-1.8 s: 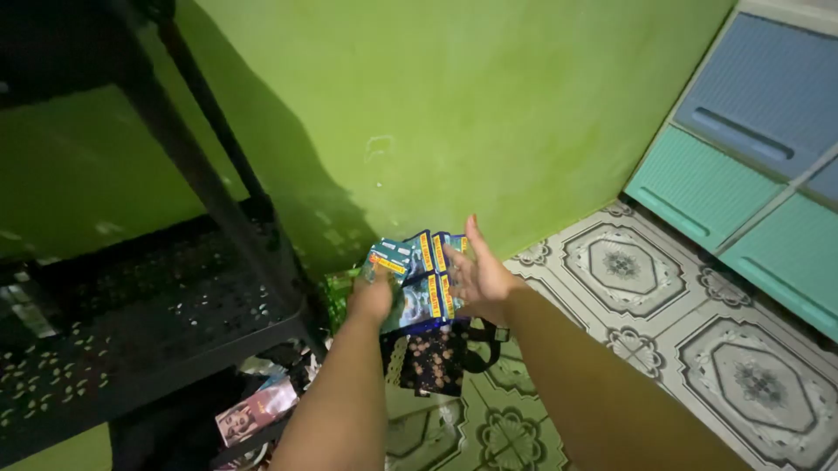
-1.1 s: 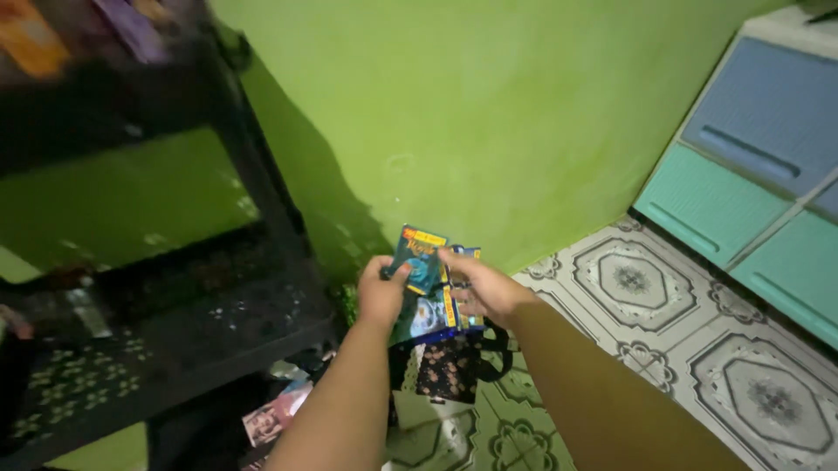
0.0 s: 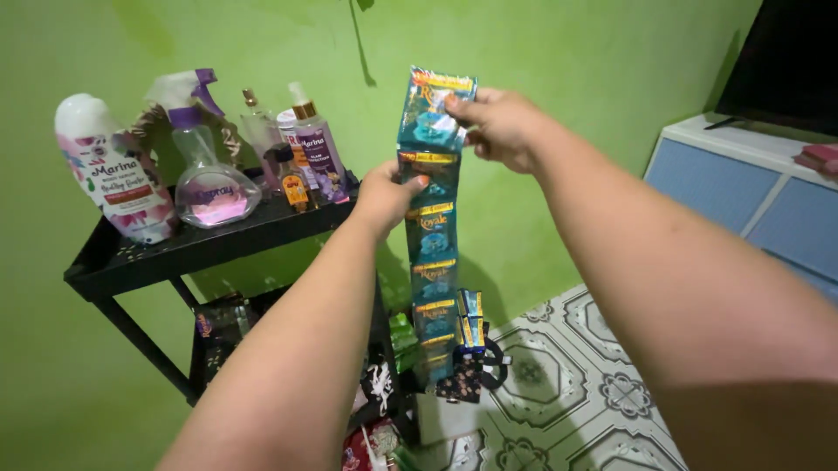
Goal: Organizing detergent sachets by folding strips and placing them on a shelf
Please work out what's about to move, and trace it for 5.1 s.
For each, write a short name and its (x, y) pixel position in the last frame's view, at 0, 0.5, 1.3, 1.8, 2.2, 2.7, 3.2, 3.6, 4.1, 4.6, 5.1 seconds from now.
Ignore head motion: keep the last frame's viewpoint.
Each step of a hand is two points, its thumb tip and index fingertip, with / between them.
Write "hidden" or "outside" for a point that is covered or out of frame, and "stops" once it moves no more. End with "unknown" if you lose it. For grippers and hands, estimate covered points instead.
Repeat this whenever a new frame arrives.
teal Royale sachet strip: (432, 222) (416, 248) (433, 225) (446, 228) (446, 197) (435, 201) (430, 182) (429, 194) (446, 154) (438, 167) (438, 156)
left hand: (426, 181)/(426, 172) (408, 175)/(405, 157) (415, 152)/(424, 138) (429, 135)/(417, 132) (440, 191)/(434, 187) (395, 167)/(397, 156) (395, 118)/(407, 114) (421, 133)/(392, 98) (449, 221)/(444, 205) (401, 169)/(399, 158) (407, 148)/(420, 121)
right hand: (447, 100)/(448, 110) (439, 153)/(436, 170) (450, 139)/(448, 120) (438, 121)/(434, 135) (458, 73)/(451, 86) (453, 155)/(455, 165) (447, 133)/(440, 139) (442, 122)/(447, 120) (455, 99)/(451, 106) (459, 132)/(448, 150) (441, 137)/(451, 134)

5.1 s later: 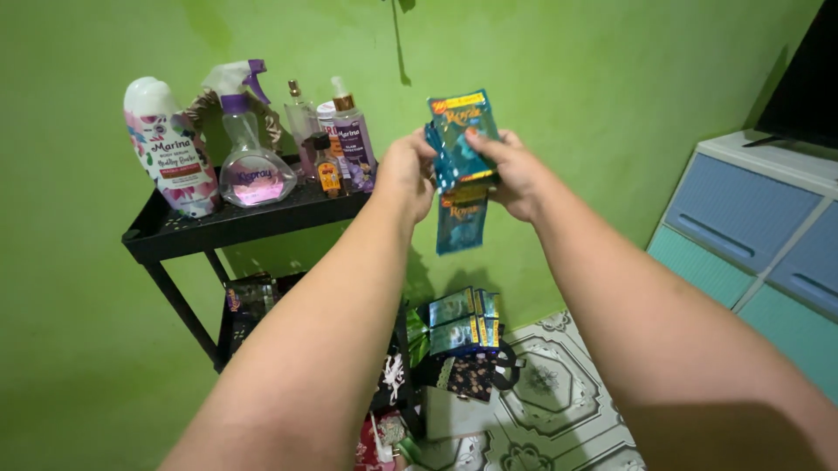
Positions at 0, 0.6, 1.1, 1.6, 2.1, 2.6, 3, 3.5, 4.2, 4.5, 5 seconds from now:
teal Royale sachet strip: (462, 157) (466, 147) (409, 193) (347, 270) (309, 294) (289, 323) (252, 308) (244, 307) (228, 302) (237, 346) (237, 346)
left hand: (432, 147)/(447, 121) (419, 159)/(439, 168) (404, 183)/(412, 189) (333, 276)/(347, 263) (292, 303)/(280, 294) (268, 315)/(249, 310) (249, 319)/(197, 307) (233, 318)/(194, 312) (242, 287)/(189, 308) (272, 258)/(223, 283) (390, 224)/(432, 246)
right hand: (467, 137)/(477, 136) (489, 125)/(472, 138) (414, 172)/(419, 181) (348, 277)/(355, 298) (296, 305)/(315, 280) (280, 326)/(295, 290) (253, 328)/(273, 283) (259, 328)/(267, 302) (268, 297)/(297, 279) (300, 258)/(330, 257) (471, 191)/(473, 222)

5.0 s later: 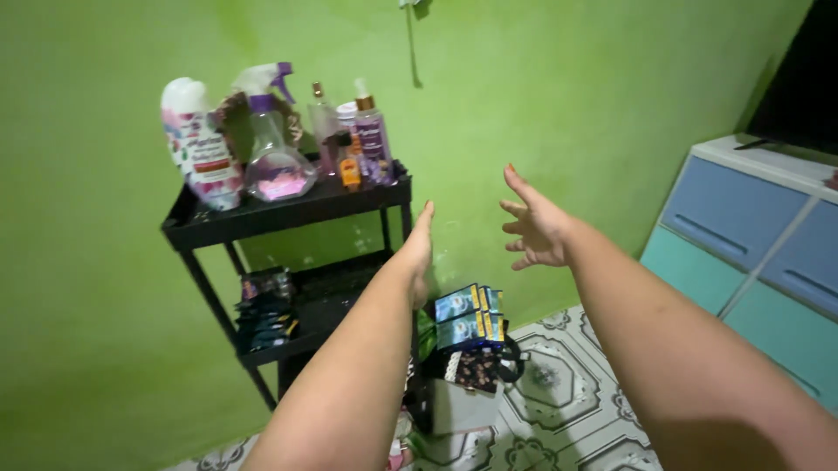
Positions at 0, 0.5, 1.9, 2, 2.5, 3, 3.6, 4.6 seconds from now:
blue Klin double sachet strip: (467, 318) (467, 318) (467, 318) (465, 309) (460, 313) (470, 282) (516, 224) (499, 251)
left hand: (431, 201)/(465, 227) (453, 203)/(453, 237) (450, 297)/(472, 315) (447, 301)/(471, 317) (441, 310)/(471, 327) (466, 288)/(458, 282) (489, 215)/(446, 217) (498, 157)/(476, 151)
right hand: (512, 168)/(505, 203) (527, 186)/(513, 221) (480, 297)/(480, 307) (476, 310)/(472, 319) (464, 331)/(465, 330) (498, 257)/(494, 254) (556, 148)/(559, 139) (567, 187)/(576, 156)

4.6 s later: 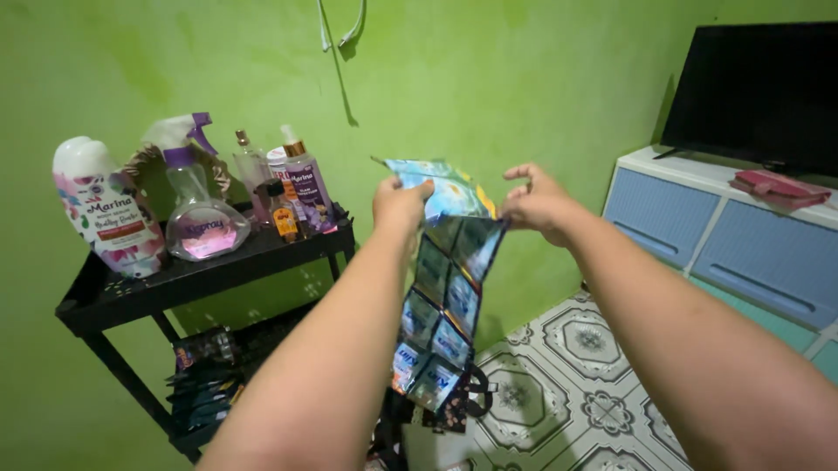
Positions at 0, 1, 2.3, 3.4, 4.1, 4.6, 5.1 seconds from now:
blue Klin double sachet strip: (443, 281) (449, 263) (442, 292) (455, 282) (447, 283) (440, 284) (465, 282)
left hand: (430, 184)/(408, 179) (425, 171)/(401, 169) (442, 207)/(436, 204) (454, 181)/(440, 177) (435, 232)/(428, 216) (410, 225)/(397, 218) (438, 236)/(444, 238)
right hand: (502, 209)/(507, 176) (486, 192)/(480, 197) (457, 219)/(467, 219) (483, 244)/(479, 228) (457, 253)/(457, 227) (462, 239)/(462, 222) (489, 202)/(496, 185)

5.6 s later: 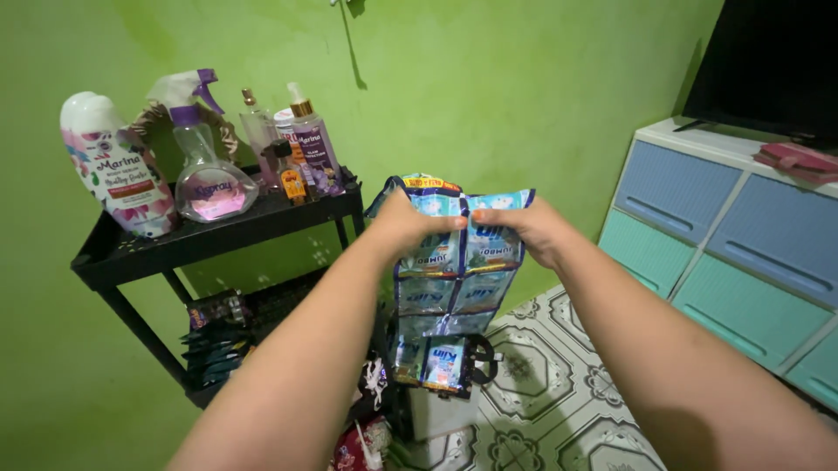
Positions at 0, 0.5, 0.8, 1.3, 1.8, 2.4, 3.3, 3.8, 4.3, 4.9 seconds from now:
blue Klin double sachet strip: (456, 277) (452, 278) (459, 270) (465, 278) (452, 272) (451, 271) (487, 274) (459, 288) (476, 280) (466, 309)
left hand: (463, 225)/(452, 205) (410, 192)/(393, 184) (418, 182)/(426, 185) (437, 200)/(450, 210) (454, 205)/(446, 182) (401, 180)/(398, 192) (461, 211)/(452, 192) (415, 145)/(460, 175) (452, 208)/(448, 211) (420, 211)/(424, 214)
right hand: (478, 215)/(472, 207) (509, 193)/(508, 188) (505, 166)/(506, 162) (533, 167)/(528, 165) (478, 199)/(480, 192) (499, 184)/(502, 177) (594, 125)/(572, 128) (479, 217)/(476, 200) (483, 211)/(491, 196) (494, 211)/(490, 199)

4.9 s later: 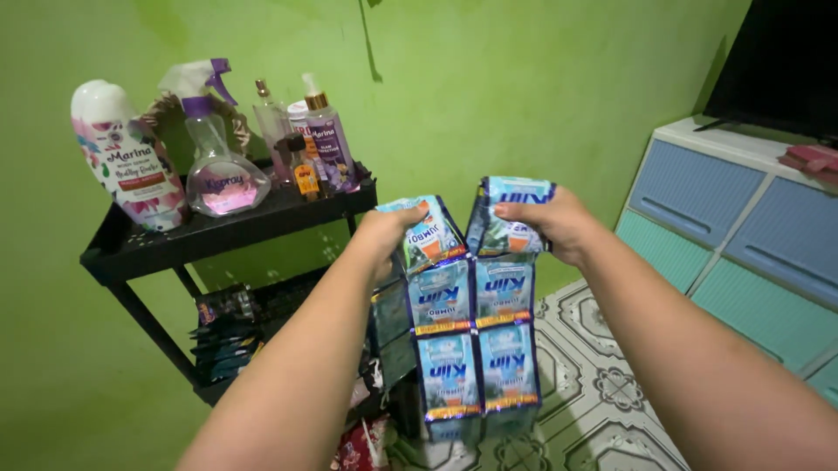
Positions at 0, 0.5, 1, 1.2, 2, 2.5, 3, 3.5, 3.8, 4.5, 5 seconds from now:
blue Klin double sachet strip: (469, 307) (471, 279) (440, 286) (441, 277) (465, 270) (466, 289) (460, 285) (461, 292) (478, 277) (478, 270) (459, 249)
left hand: (425, 207)/(428, 210) (444, 222)/(445, 216) (444, 209)/(424, 195) (441, 206)/(416, 188) (455, 178)/(448, 164) (449, 206)/(444, 194) (441, 213)/(439, 184) (412, 185)/(410, 182) (402, 174)/(405, 180) (396, 139)/(424, 150) (440, 170)/(431, 165)
right hand: (500, 209)/(496, 195) (504, 157)/(504, 149) (482, 225)/(477, 209) (481, 207)/(480, 191) (494, 204)/(488, 196) (480, 199)/(485, 190) (482, 204)/(485, 194) (515, 183)/(510, 177) (552, 191)/(553, 185) (523, 167)/(519, 157) (493, 193)/(500, 153)

